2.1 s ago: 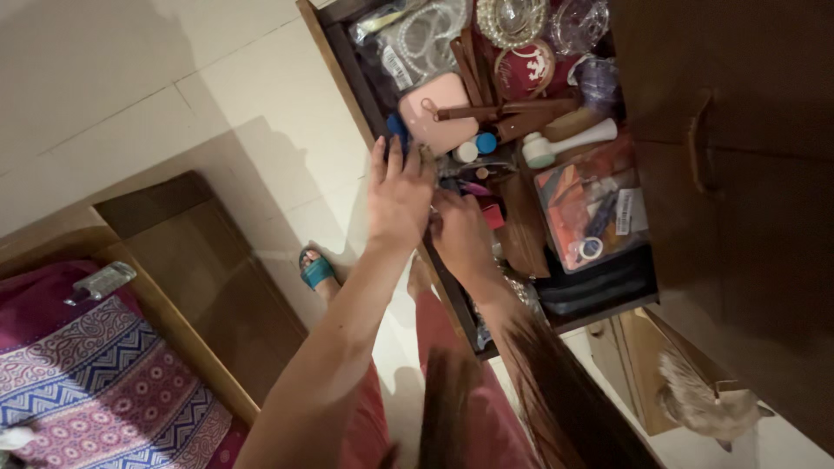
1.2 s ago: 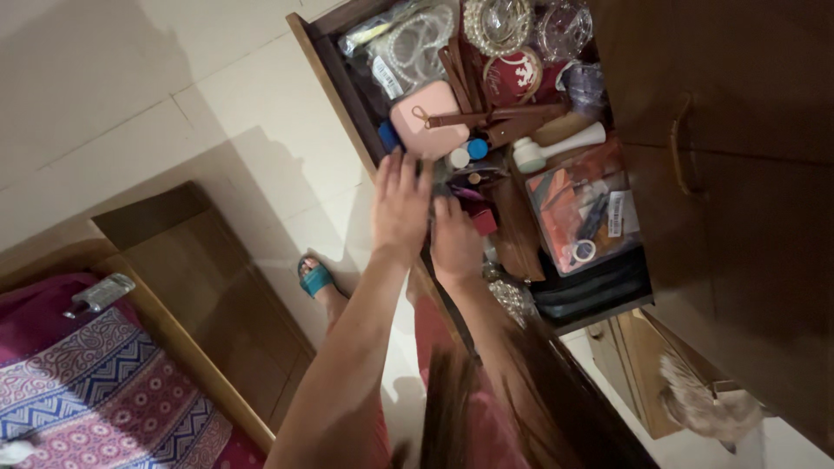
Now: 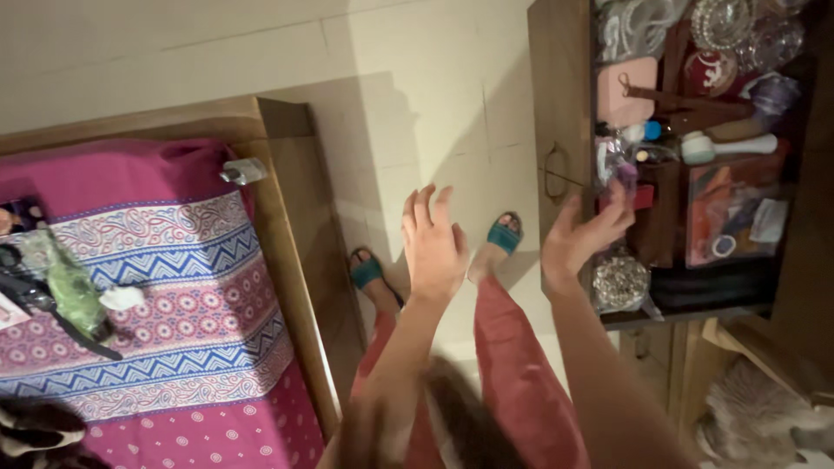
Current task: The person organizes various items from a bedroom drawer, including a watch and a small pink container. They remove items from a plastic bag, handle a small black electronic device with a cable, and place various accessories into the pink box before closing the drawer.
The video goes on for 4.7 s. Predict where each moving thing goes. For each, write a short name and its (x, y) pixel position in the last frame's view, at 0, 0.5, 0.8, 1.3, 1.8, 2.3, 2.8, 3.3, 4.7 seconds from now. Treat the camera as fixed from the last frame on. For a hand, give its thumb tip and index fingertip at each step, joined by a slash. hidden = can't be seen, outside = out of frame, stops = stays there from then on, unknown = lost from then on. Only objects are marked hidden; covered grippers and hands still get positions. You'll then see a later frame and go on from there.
clear plastic packet with white label: (615, 162) (617, 165) (624, 162) (534, 279) outside hidden hidden hidden (696, 102)
left hand: (456, 231)/(447, 187) (534, 197)/(540, 153) (581, 137)/(541, 95) (457, 179)/(455, 212) outside unknown
right hand: (572, 202)/(614, 183) (607, 181)/(618, 182) (644, 187)/(658, 185) (587, 279)/(724, 203) outside unknown

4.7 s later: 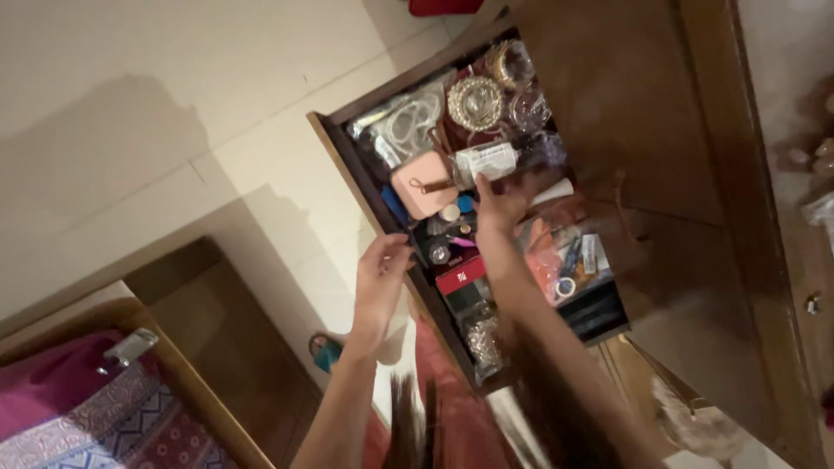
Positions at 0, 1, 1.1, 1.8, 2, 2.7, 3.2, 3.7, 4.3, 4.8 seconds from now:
black smartwatch: outside outside outside outside outside outside outside outside outside (479, 387)
black watch charger with cable: outside outside outside outside outside outside outside outside (278, 342) (339, 361)
left hand: (406, 250)/(409, 239) (290, 335)/(292, 327) (230, 377)/(233, 368) outside outside outside outside outside (274, 359)/(289, 321) (308, 343)/(335, 370)
right hand: (485, 175)/(518, 172) (328, 306)/(314, 288) (275, 347)/(255, 333) outside outside outside outside outside/(83, 468) (291, 422)/(254, 418) (463, 357)/(459, 340)

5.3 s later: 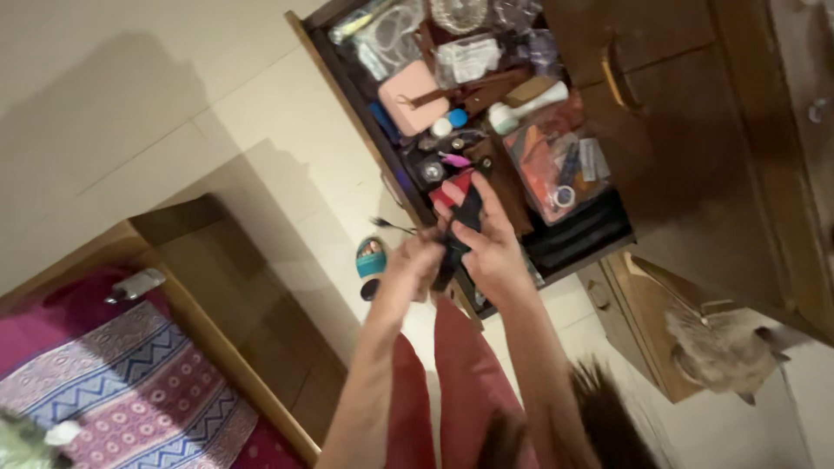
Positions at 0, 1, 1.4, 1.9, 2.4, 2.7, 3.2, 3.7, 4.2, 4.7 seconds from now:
black smartwatch: (463, 221) (430, 228) (426, 225) (466, 199) (418, 169) (421, 171) (418, 166) hidden hidden hidden
black watch charger with cable: (407, 232) (377, 208) (384, 206) (382, 211) (355, 246) (363, 224) (352, 206) (350, 200) (353, 176) (404, 201)
left hand: (430, 247)/(438, 234) (410, 196)/(403, 214) (434, 226)/(412, 210) (404, 209)/(391, 214) (395, 267)/(374, 249) (392, 247)/(376, 237) (382, 231)/(372, 217) (381, 218)/(374, 212) (389, 189)/(384, 186) (385, 201)/(385, 206)
right hand: (456, 229)/(476, 175) (419, 250)/(424, 225) (446, 243)/(437, 230) (470, 206)/(467, 208) (425, 181)/(431, 187) (424, 171)/(430, 176) (417, 158)/(428, 169) (418, 177)/(418, 163) (406, 248)/(395, 205) (439, 193)/(433, 206)

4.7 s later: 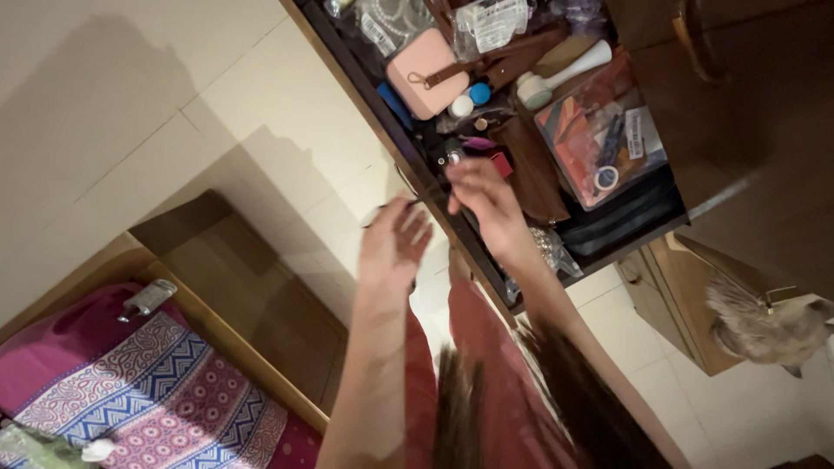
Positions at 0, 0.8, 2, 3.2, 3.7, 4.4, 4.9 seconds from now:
black watch charger with cable: (424, 197) (425, 110) (432, 137) hidden hidden hidden hidden
left hand: (401, 195)/(401, 200) (406, 168)/(398, 139) (428, 158)/(420, 140) (289, 280)/(246, 246) (131, 406)/(71, 410) (82, 435)/outside outside
right hand: (464, 185)/(456, 199) (424, 109)/(418, 108) (439, 151)/(436, 131) (321, 257)/(304, 239) (142, 390)/(115, 385) (114, 413)/(88, 383) (106, 397)/(98, 369)

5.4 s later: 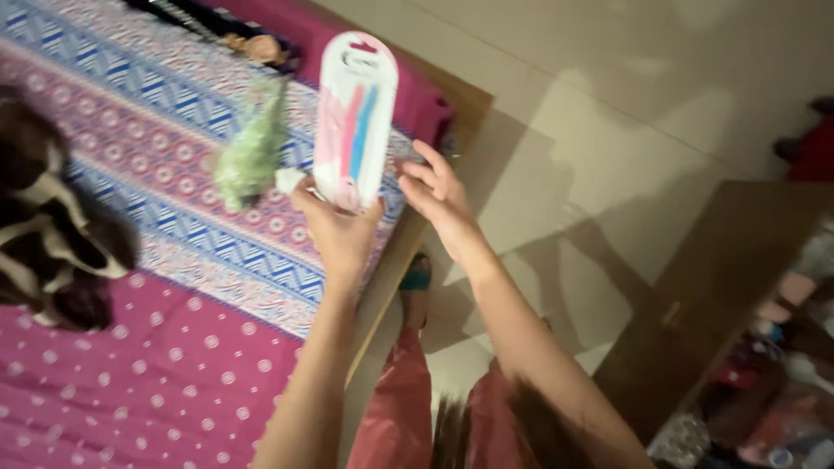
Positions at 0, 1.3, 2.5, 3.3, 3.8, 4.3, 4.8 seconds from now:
pack of pink and blue razors: (354, 122) outside outside hidden hidden hidden hidden
left hand: (380, 190)/(321, 177) (787, 335)/(777, 318) (778, 275)/(804, 244) (786, 268)/(824, 234) (739, 295)/(773, 258) (620, 298)/(634, 259) (518, 245)/(527, 210)
right hand: (408, 180)/(417, 145) (826, 379)/outside outside outside (787, 353)/(816, 335) (708, 329)/(731, 308) (594, 255)/(612, 231)

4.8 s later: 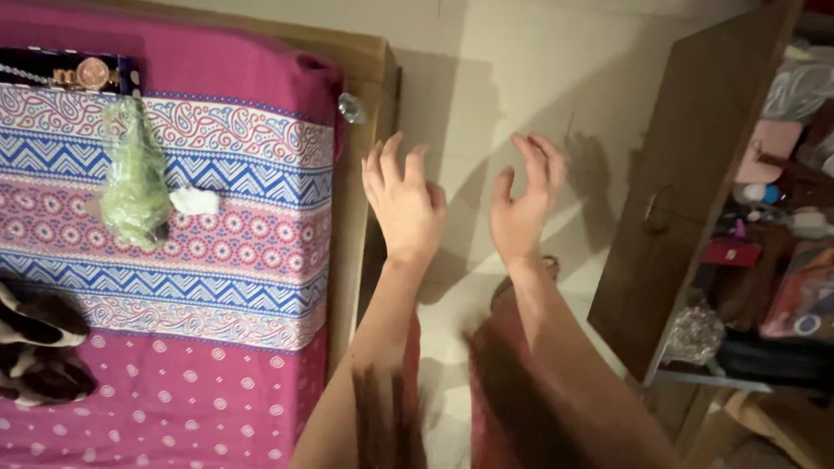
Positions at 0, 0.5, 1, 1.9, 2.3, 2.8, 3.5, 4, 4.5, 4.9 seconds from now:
left hand: (426, 187)/(420, 147) (486, 208)/(495, 195) (655, 313)/(661, 308) (687, 204)/(679, 201) (670, 185)/(672, 184) (684, 178)/(680, 180) outside outside outside outside
right hand: (510, 171)/(516, 139) (563, 219)/(570, 197) (703, 351)/(724, 339) (733, 336)/(761, 325) (732, 298)/(769, 286) (717, 308)/(744, 303) outside outside outside outside

